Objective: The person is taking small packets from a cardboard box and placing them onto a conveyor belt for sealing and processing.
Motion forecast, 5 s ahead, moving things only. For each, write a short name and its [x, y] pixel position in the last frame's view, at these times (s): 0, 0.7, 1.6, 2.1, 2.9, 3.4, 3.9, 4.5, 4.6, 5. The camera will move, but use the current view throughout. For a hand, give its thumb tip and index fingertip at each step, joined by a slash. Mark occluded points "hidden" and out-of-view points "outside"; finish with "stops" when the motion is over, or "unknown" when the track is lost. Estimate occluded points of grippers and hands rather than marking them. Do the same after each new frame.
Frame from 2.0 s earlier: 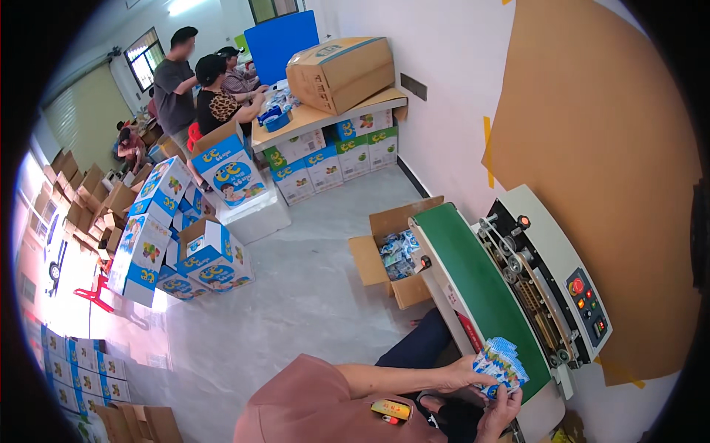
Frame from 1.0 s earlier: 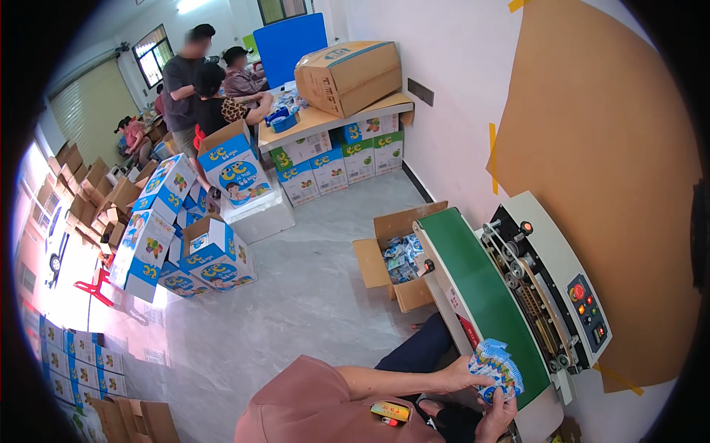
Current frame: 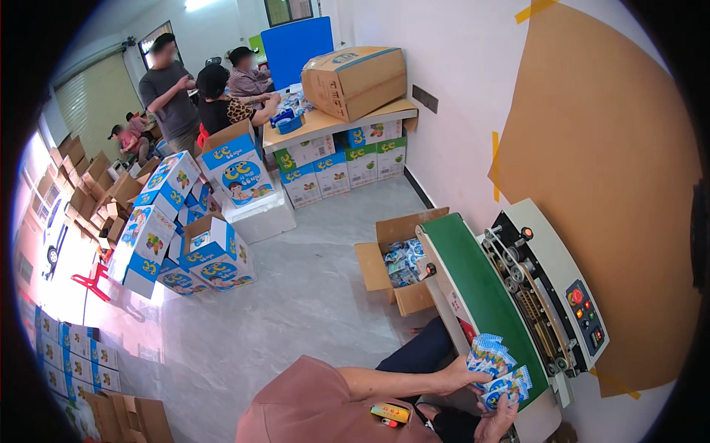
bunch of blue printed candy packets: [490, 360] [489, 364] [505, 368] [504, 361] [503, 345] [513, 353] [515, 347] [520, 353] [523, 356] [519, 351]
small blue candy packet: [507, 389] [522, 401] [543, 414] [548, 397] [556, 370] [518, 254] [518, 254] [518, 254] [518, 254] hidden
small blue candy packet: hidden hidden hidden hidden hidden [526, 377] [543, 386] [537, 333] stops
small blue candy packet: hidden hidden hidden hidden hidden hidden hidden [531, 374] [536, 379] [546, 386]
left hand: [490, 379]/[496, 365] [489, 379]/[497, 364] [503, 386]/[510, 370] [501, 382]/[507, 362] [503, 361]/[504, 341] [513, 375]/[518, 356] [516, 368]/[519, 352] [522, 378]/[526, 365] [524, 377]/[527, 365] [520, 368]/[523, 357]
right hand: [505, 395]/[510, 386] [519, 406]/[524, 395] [515, 415]/[516, 407] [523, 399]/[523, 393] [542, 370]/[537, 367] [527, 381]/[523, 374] [545, 385]/[541, 381] [534, 383]/[529, 377] [535, 386]/[531, 379] [546, 389]/[542, 386]

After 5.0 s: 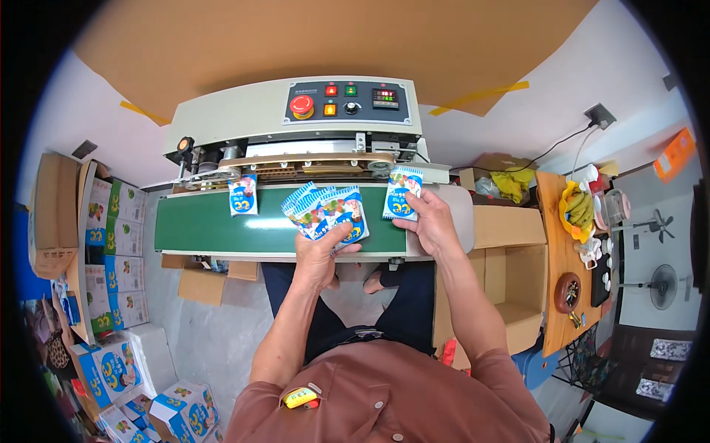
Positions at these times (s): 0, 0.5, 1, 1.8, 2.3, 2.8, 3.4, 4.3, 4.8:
bunch of blue printed candy packets: [326, 214] [321, 207] [334, 204] [352, 205] [332, 199] [348, 205] [323, 199] [337, 202] [354, 197]
small blue candy packet: [403, 194] [340, 181] [340, 181] [340, 181] hidden hidden hidden hidden hidden
small blue candy packet: hidden [364, 213] [405, 192] [289, 190] [289, 190] [289, 190] hidden hidden hidden
small blue candy packet: hidden hidden hidden [409, 203] [377, 190] [293, 192] [293, 192] hidden hidden
small blue candy packet: hidden hidden hidden hidden hidden [381, 210] [392, 192] [251, 194] [251, 194]
small blue candy packet: hidden hidden hidden hidden hidden hidden [346, 205] [393, 192] [315, 191]
left hand: [347, 226]/[340, 208] [357, 226]/[350, 207] [355, 221]/[352, 208] [365, 221]/[365, 208] [347, 217]/[347, 204] [365, 220]/[360, 207] [350, 217]/[346, 207] [352, 218]/[356, 218] [378, 230]/[375, 223]
right hand: [409, 192]/[402, 192] [389, 200]/[375, 202] [408, 195]/[401, 192] [413, 203]/[404, 198] [382, 185]/[373, 185] [384, 214]/[378, 206] [397, 190]/[390, 189] [396, 190]/[388, 190] [380, 213]/[372, 211]

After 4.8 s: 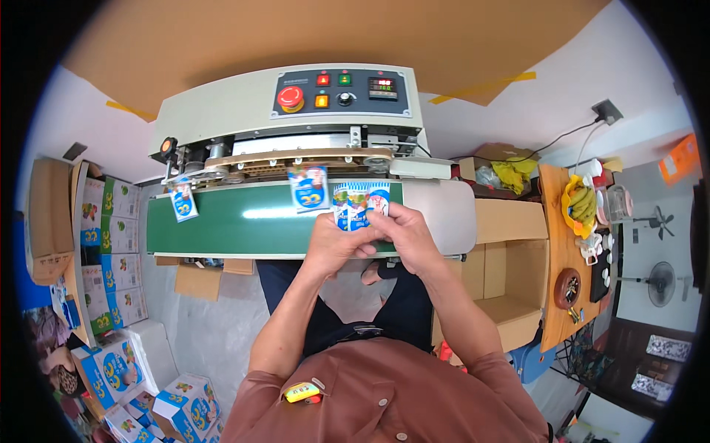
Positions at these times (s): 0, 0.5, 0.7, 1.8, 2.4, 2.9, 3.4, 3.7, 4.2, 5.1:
bunch of blue printed candy packets: [349, 206] [334, 208] [338, 214] [370, 189] [361, 205] [361, 205] hidden hidden hidden hidden
small blue candy packet: [374, 205] [399, 190] [378, 185] [200, 201] [200, 201] hidden hidden hidden hidden hidden
bunch of clear-backed blue candy packets: hidden hidden hidden hidden hidden [439, 268] [439, 272] [448, 273] [478, 278] [329, 206]
left hand: [377, 230]/[373, 222] [353, 221]/[357, 225] [358, 226]/[363, 230] [361, 248]/[367, 252] [351, 289]/[354, 292] [340, 295]/[341, 297] [345, 295]/[346, 297] [354, 293]/[354, 293] [454, 300]/[449, 250] [349, 219]/[345, 207]
right hand: [379, 212]/[371, 209] [406, 189]/[398, 189] [384, 181]/[375, 183] [381, 184]/[373, 185] [499, 282]/[498, 273] [444, 275]/[445, 254] [441, 281]/[440, 268] [452, 281]/[453, 272] [471, 295]/[472, 266] [409, 205]/[400, 202]

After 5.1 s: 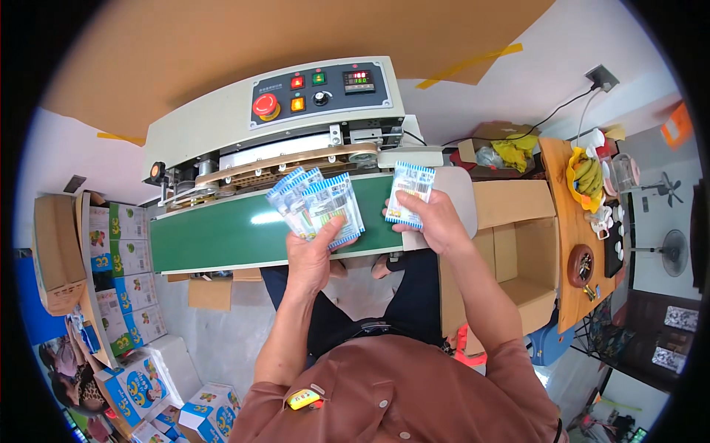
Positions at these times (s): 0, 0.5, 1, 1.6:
bunch of clear-backed blue candy packets: [317, 207] [296, 206] [305, 209] [292, 208]
clear-backed blue candy packet: [409, 195] [364, 186] [268, 189] [268, 189]
left hand: [338, 218]/[334, 206] [328, 219]/[314, 201] [339, 223]/[326, 205] [322, 213]/[308, 200]
right hand: [400, 196]/[392, 193] [366, 183]/[359, 185] [356, 220]/[348, 212] [369, 229]/[363, 226]

